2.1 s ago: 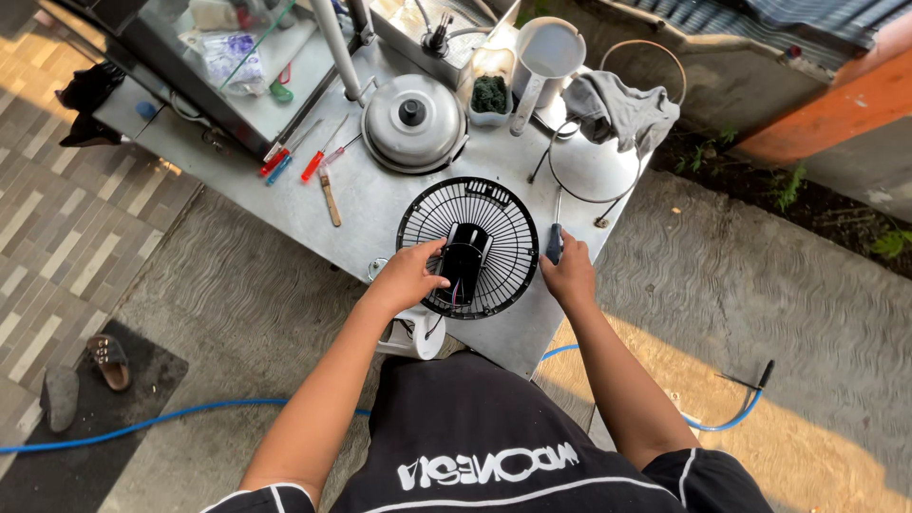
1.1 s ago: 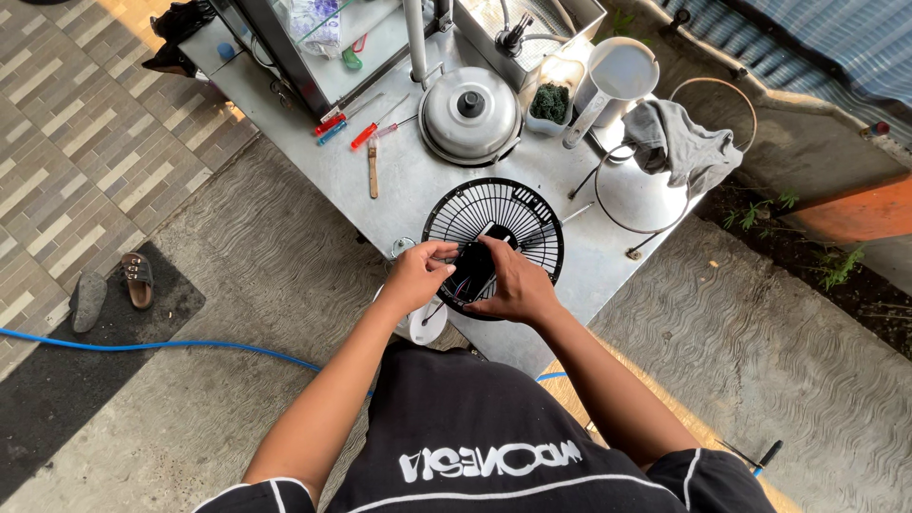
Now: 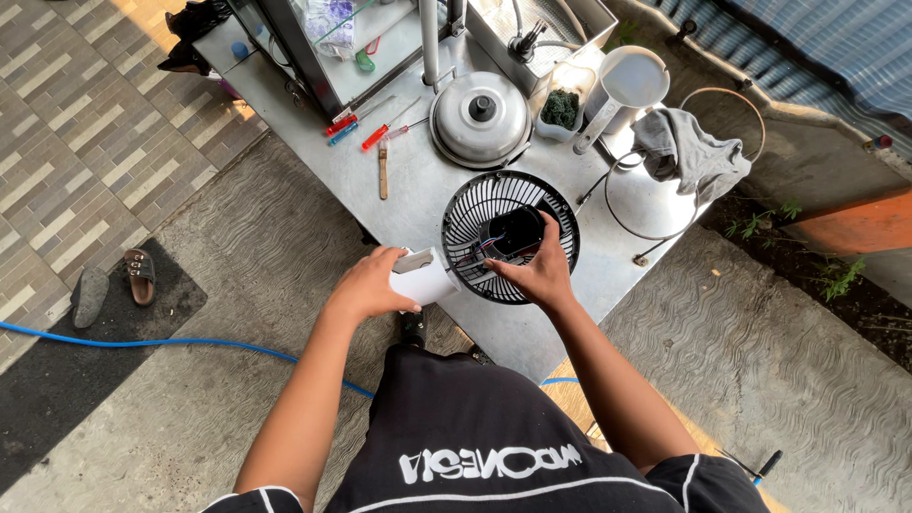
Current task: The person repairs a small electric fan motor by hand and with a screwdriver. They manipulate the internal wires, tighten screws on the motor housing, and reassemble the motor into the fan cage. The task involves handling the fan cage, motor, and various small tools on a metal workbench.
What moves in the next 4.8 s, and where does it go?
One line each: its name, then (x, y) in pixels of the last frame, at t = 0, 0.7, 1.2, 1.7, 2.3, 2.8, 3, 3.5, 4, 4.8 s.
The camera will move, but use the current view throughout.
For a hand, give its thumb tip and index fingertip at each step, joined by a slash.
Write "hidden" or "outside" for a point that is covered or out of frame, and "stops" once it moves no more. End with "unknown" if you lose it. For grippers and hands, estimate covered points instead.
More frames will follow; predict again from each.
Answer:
black round fan cage: (510, 237) (514, 230) (523, 229) (527, 221) (529, 215) (532, 216) (531, 218) (522, 220) stops
black cylindrical fan motor: (516, 232) (520, 229) (515, 233) (535, 223) (542, 218) (542, 220) (538, 222) stops
white plastic fan base: (422, 278) (415, 246) (429, 228) (417, 216) (430, 221) (440, 228) (437, 227) (422, 214) (430, 208) (434, 211)
left hand: (415, 311)/(403, 251) (411, 266)/(390, 210) (412, 223)/(402, 182) (381, 197)/(404, 199) (393, 206)/(415, 207) (409, 201)/(426, 213) (436, 222)/(420, 213) (444, 223)/(402, 187) (448, 217)/(413, 185) (445, 230)/(442, 205)
right hand: (487, 264)/(535, 211) (491, 259)/(540, 208) (488, 267)/(538, 211) (506, 245)/(565, 208) (513, 237)/(573, 209) (512, 237)/(570, 212) (509, 238)/(566, 214) stops

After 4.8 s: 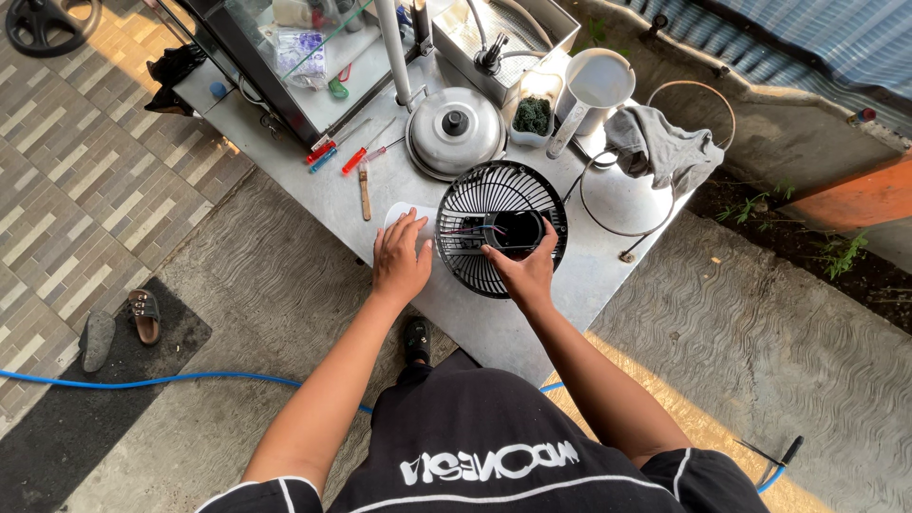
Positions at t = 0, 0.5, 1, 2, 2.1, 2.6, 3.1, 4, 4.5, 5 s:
black round fan cage: (502, 229) (503, 227) (499, 238) (496, 230) (495, 231) (495, 228) (496, 227) (500, 223) (498, 218) (490, 213)
black cylindrical fan motor: (514, 231) (516, 230) (494, 240) (458, 216) (461, 218) (477, 227) (509, 224) (513, 220) (497, 215) (483, 209)
white plastic fan base: (409, 228) (401, 233) (401, 233) (401, 233) (401, 233) (401, 233) (401, 233) (406, 231) (397, 214) (388, 204)
left hand: (428, 244)/(423, 219) (473, 252)/(479, 204) (493, 263)/(488, 218) (433, 214)/(432, 208) (437, 216)/(436, 209) (460, 242)/(446, 205) (458, 263)/(459, 211) (446, 236)/(433, 209) (428, 220)/(439, 206) (431, 247)/(436, 202)
right hand: (486, 248)/(544, 218) (488, 252)/(547, 215) (511, 270)/(524, 230) (495, 252)/(507, 214) (494, 248)/(501, 217) (527, 223)/(517, 228) (558, 217)/(547, 221) (557, 204)/(553, 207) (533, 199)/(532, 199) (513, 199)/(515, 199)

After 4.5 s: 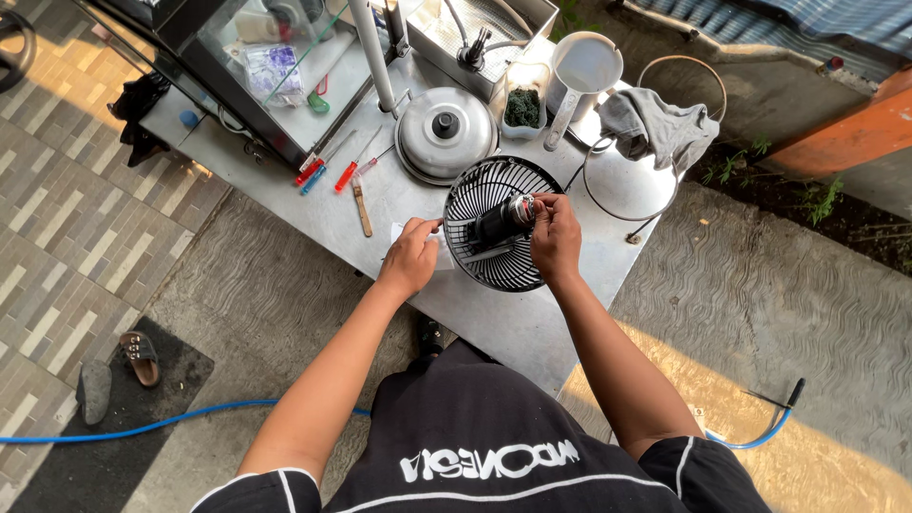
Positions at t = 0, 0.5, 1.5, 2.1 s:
black round fan cage: (504, 224) (497, 221) (484, 221) (484, 223)
black cylindrical fan motor: (503, 221) (489, 217) (472, 221) (474, 222)
white plastic fan base: (420, 245) (403, 234) (376, 226) (373, 232)
left hand: (434, 236)/(441, 219) (438, 261)/(436, 215) (431, 238)/(428, 221) (427, 230)/(429, 217)
right hand: (538, 200)/(537, 200) (519, 203)/(521, 203) (478, 229)/(492, 203) (474, 245)/(480, 202)

